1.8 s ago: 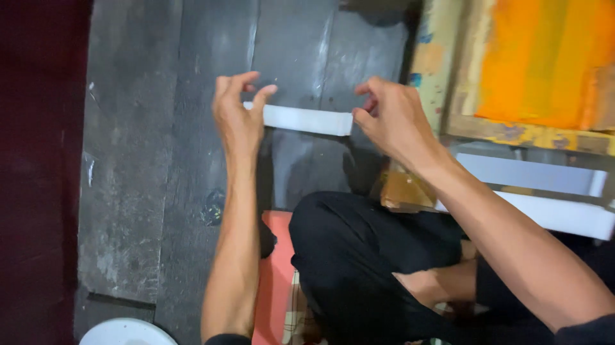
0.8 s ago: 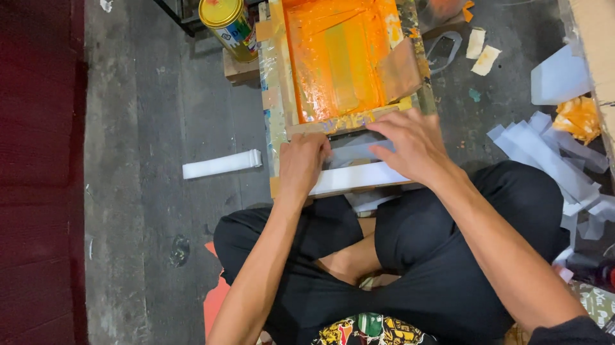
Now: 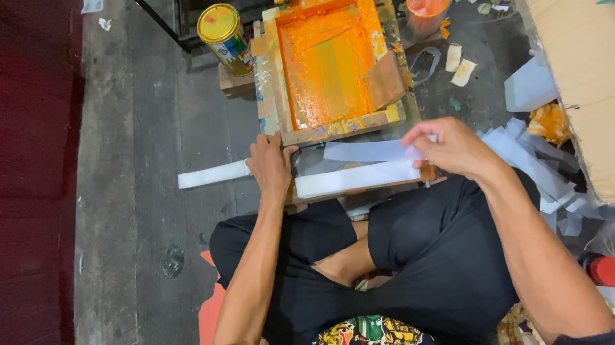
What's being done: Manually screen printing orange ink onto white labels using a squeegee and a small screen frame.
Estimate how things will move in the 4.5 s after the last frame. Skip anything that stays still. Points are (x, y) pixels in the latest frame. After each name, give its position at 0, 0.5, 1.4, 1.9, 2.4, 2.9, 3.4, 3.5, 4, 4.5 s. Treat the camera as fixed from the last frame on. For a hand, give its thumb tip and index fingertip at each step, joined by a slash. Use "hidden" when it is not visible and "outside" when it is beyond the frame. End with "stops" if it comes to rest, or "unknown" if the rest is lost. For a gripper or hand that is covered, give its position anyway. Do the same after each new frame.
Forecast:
single translucent white label strip: (375, 150) (334, 116) (337, 93) (336, 93) (342, 113) hidden hidden hidden hidden hidden
wooden screen frame with orange ink: (332, 65) (330, 28) (337, 25) (337, 27) (338, 42) (340, 65) (336, 68) stops
left hand: (295, 146)/(281, 134) (264, 81)/(255, 75) (262, 69)/(255, 65) (262, 70)/(256, 66) (274, 98)/(264, 90) (299, 145)/(286, 133) (331, 198)/(332, 172) (325, 200)/(330, 174) (323, 182)/(319, 175) (321, 187)/(322, 171)
right hand: (419, 145)/(403, 150) (372, 134)/(368, 123) (349, 137)/(345, 121) (349, 138)/(345, 122) (370, 150)/(361, 142) (398, 157)/(388, 149) (393, 187)/(381, 164) (396, 184)/(385, 167) (401, 172)/(402, 164) (403, 173)/(385, 155)

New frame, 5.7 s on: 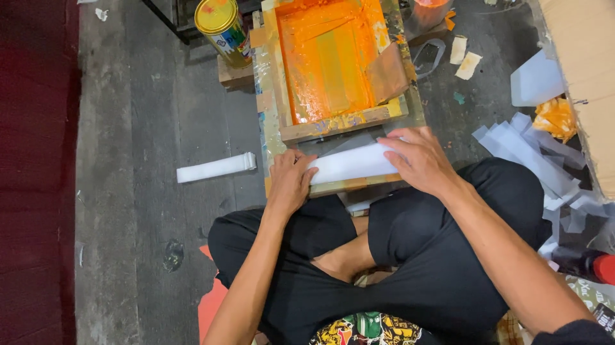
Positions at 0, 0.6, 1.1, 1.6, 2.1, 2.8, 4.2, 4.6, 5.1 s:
wooden squeegee: (387, 73) (387, 73) (387, 73) (387, 73) (388, 64) (324, 27) (338, 103) (339, 80) (327, 45)
left hand: (317, 166)/(317, 159) (327, 183)/(318, 155) (287, 165)/(305, 144) (332, 183)/(321, 152) (285, 105)/(276, 93) (286, 39)/(282, 29) (289, 95)/(278, 82) (291, 82)/(278, 77) (287, 56)/(278, 61)
right hand: (387, 153)/(377, 143) (382, 173)/(375, 142) (394, 141)/(379, 137) (388, 172)/(377, 142) (384, 79)/(408, 73) (334, 48)/(326, 37) (351, 113)/(337, 103) (352, 95)/(340, 86) (342, 63)/(326, 53)

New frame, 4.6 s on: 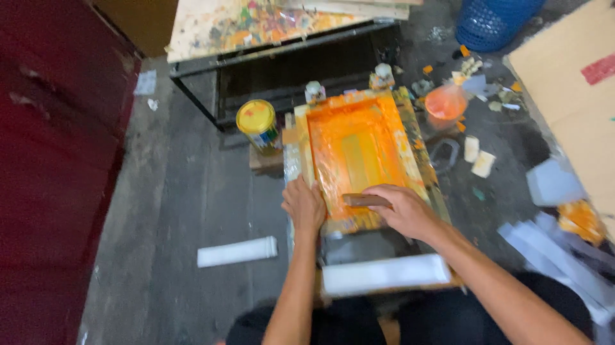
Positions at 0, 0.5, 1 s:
wooden squeegee: (367, 200) (354, 164) (361, 205)
left hand: (316, 183)/(303, 176) (313, 159)/(303, 161) (312, 178)/(298, 177)
right hand: (376, 206)/(365, 196) (365, 169)/(349, 161) (373, 210)/(361, 202)

